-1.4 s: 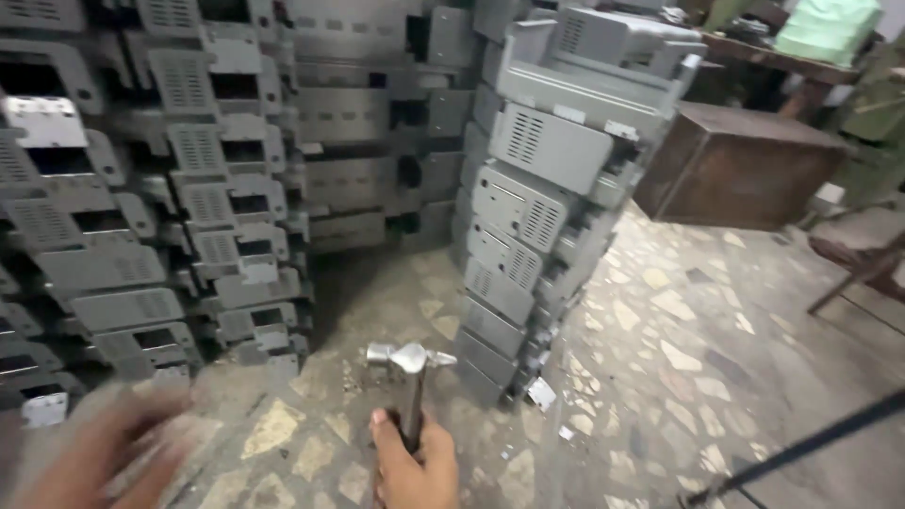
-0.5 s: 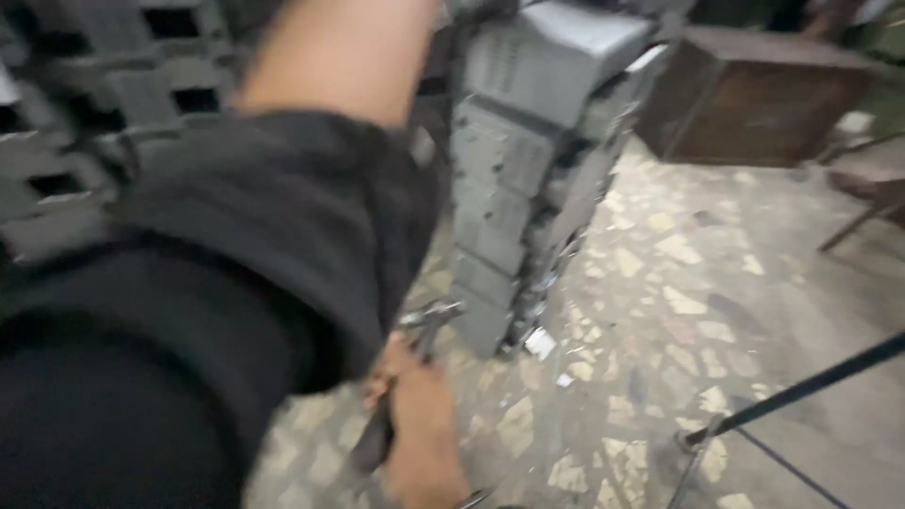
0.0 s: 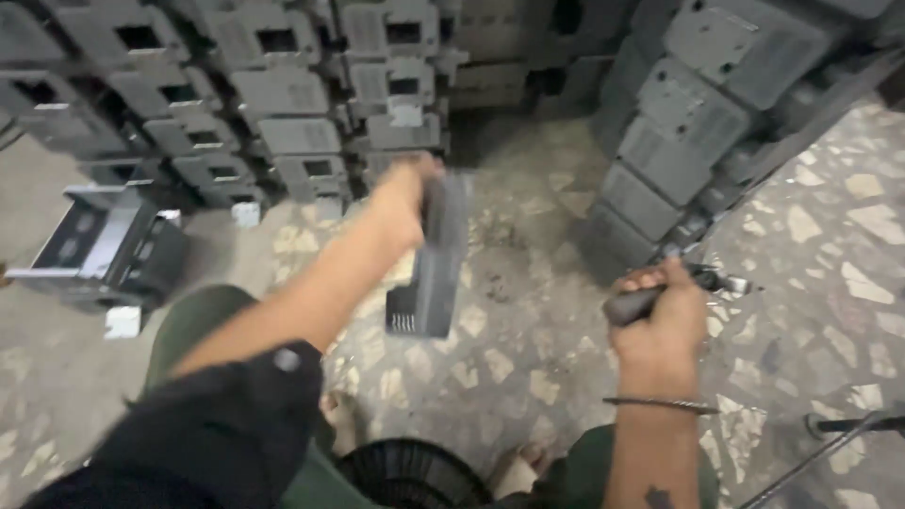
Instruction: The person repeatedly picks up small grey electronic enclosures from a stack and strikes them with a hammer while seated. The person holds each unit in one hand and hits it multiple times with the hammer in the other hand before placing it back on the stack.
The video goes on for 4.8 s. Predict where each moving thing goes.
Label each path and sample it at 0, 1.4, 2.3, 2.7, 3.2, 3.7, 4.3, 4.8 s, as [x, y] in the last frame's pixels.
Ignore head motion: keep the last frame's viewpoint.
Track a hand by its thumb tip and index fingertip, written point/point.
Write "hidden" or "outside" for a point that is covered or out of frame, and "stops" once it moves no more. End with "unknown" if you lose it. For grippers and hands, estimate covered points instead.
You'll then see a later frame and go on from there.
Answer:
hammer with dark handle: [686, 283] [485, 330] [529, 333] [516, 324] [499, 318] [496, 323] [525, 318] [524, 322]
grey vented metal enclosure: [431, 254] [437, 325] [435, 313] [429, 312] stops
left hand: [456, 168]/[446, 177] [423, 324]/[423, 332] [441, 320]/[433, 322] [449, 332]/[443, 331] stops
right hand: [677, 259]/[670, 277] [484, 349]/[488, 346] [517, 365]/[522, 379] [513, 350]/[522, 348] [500, 339]/[513, 326] [491, 347]/[504, 328] [505, 348]/[528, 334] [505, 348]/[529, 334]

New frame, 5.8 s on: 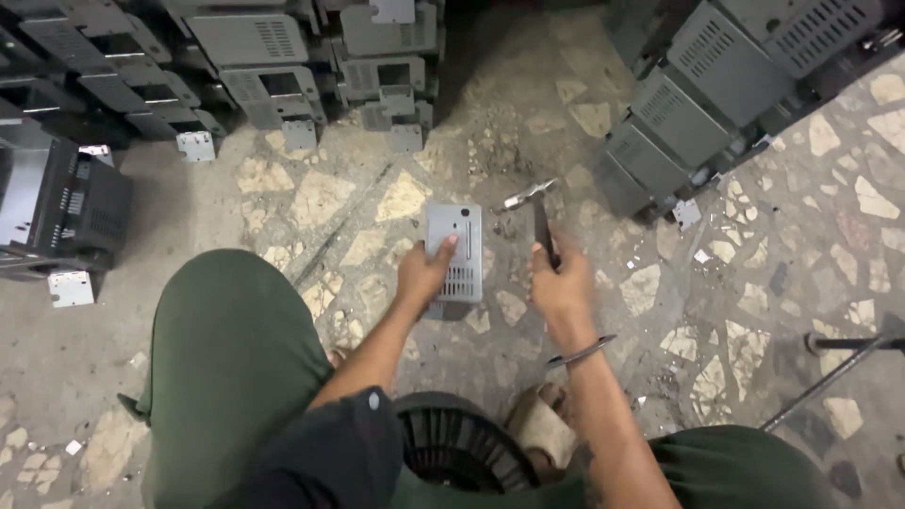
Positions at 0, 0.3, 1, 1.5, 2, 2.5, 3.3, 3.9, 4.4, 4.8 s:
hammer with dark handle: [542, 223] [547, 177] [535, 192] [514, 219] [532, 290] [540, 271] [537, 258] [537, 258] [540, 271] [551, 257]
grey vented metal enclosure: [455, 253] [456, 252] [455, 254] [455, 254] [456, 253] [460, 258] [438, 237] [445, 257] [423, 246] [425, 247]
left hand: [458, 239]/[434, 251] [458, 238]/[441, 253] [459, 238]/[445, 255] [459, 239]/[444, 254] [445, 333]/[446, 309] [482, 237]/[469, 235] [447, 218]/[433, 222] [444, 238]/[430, 255] [429, 230]/[417, 254] [423, 235]/[418, 255]
right hand: [543, 245]/[553, 228] [540, 205]/[554, 187] [527, 218]/[538, 206] [513, 243]/[521, 228] [534, 309]/[542, 296] [541, 293]/[547, 279] [539, 278]/[545, 265] [543, 279]/[552, 264] [544, 300]/[551, 284] [545, 289]/[555, 269]

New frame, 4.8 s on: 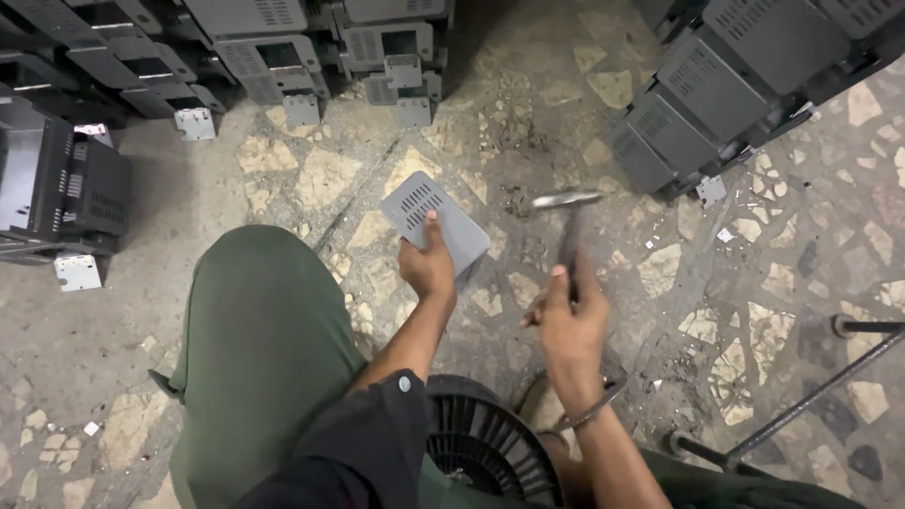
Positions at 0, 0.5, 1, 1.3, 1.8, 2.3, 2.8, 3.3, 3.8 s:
hammer with dark handle: [570, 236] [577, 257] [554, 266] [568, 260] [567, 251] [550, 254] [569, 209] [533, 202] [565, 198]
grey vented metal enclosure: [437, 226] [436, 228] [440, 229] [436, 224] [437, 227] [444, 227] [469, 255] stops
left hand: [436, 214]/[430, 234] [429, 217]/[431, 236] [428, 219]/[434, 238] [429, 218]/[435, 238] [430, 217]/[434, 236] [437, 215]/[436, 233] [465, 244]/[449, 244] stops
right hand: [563, 270]/[573, 249] [556, 287]/[567, 270] [527, 299]/[555, 271] [546, 291]/[570, 270] [544, 276]/[571, 255] [542, 271]/[556, 256] [580, 228]/[585, 214] [541, 225]/[546, 214] [549, 222]/[560, 215]

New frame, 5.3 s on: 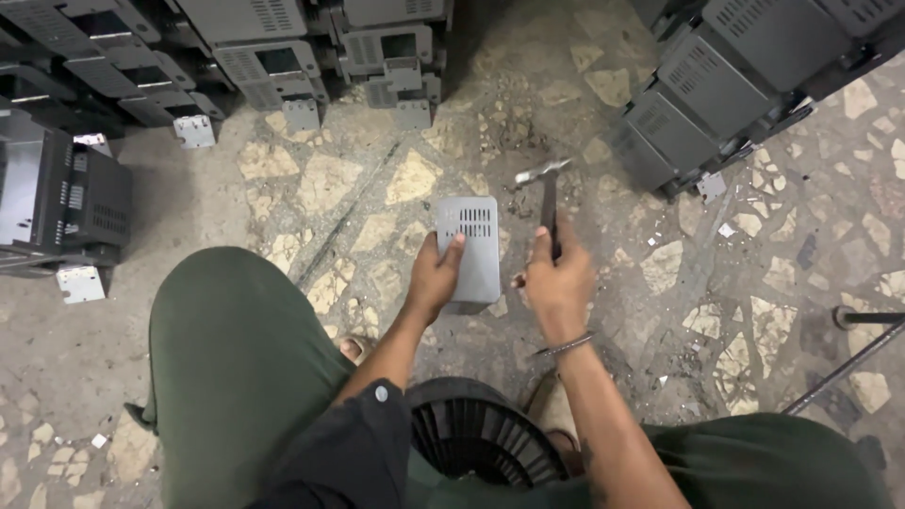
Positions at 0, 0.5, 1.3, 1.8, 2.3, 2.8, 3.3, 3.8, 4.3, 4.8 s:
hammer with dark handle: [549, 205] [548, 239] [514, 243] [566, 239] [558, 242] [559, 237] [544, 241] [523, 218] [532, 222] [542, 213]
grey vented metal enclosure: [468, 252] [482, 240] [457, 261] [439, 267] [439, 260] [440, 256] [427, 234] stops
left hand: [455, 236]/[450, 240] [487, 300]/[486, 301] [440, 180]/[430, 200] [437, 240]/[428, 228] [424, 233]/[420, 234] [440, 240]/[434, 241] [429, 224]/[418, 230] stops
right hand: [540, 236]/[553, 220] [551, 255]/[553, 249] [523, 264]/[525, 253] [568, 255]/[571, 250] [564, 252]/[565, 249] [567, 249]/[567, 247] [555, 260]/[563, 244] [534, 230]/[537, 220] [540, 240]/[549, 231] [532, 245]/[541, 226]

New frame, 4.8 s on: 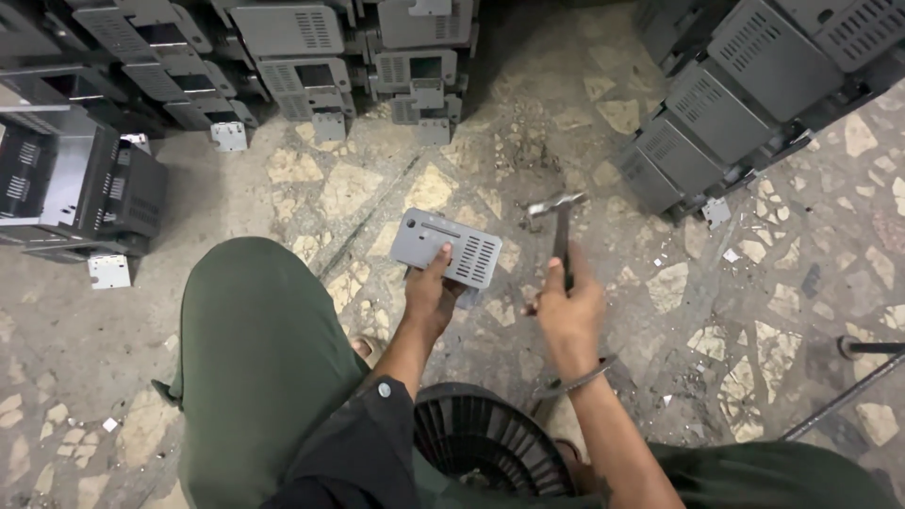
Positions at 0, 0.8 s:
hammer with dark handle: [561, 235] [550, 205]
grey vented metal enclosure: [447, 250] [471, 256]
left hand: [448, 242]/[438, 242] [470, 242]/[457, 257]
right hand: [551, 264]/[559, 247] [557, 224]/[558, 213]

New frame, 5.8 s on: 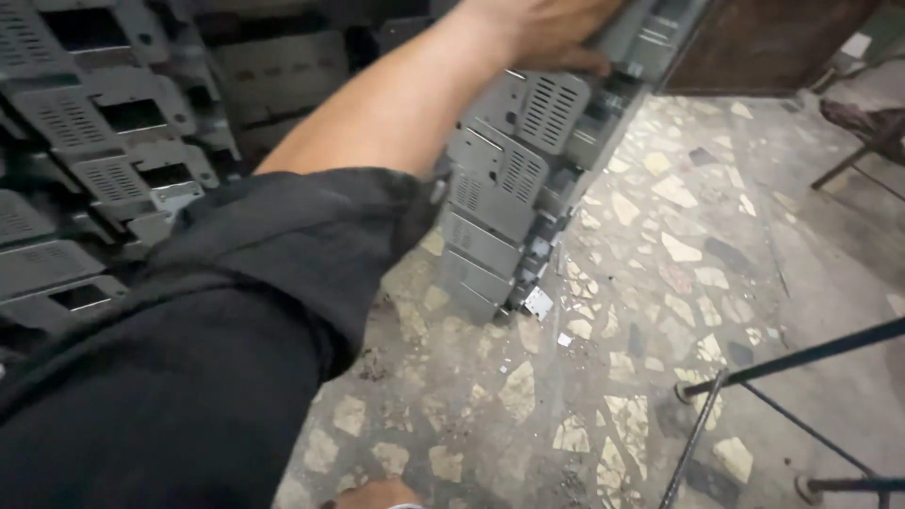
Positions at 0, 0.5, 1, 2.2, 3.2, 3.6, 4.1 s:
hammer with dark handle: hidden hidden outside outside [403, 412] [398, 454] [388, 476]
grey vented metal enclosure: hidden hidden [417, 180] [283, 439] [312, 441] [302, 440] [300, 440]

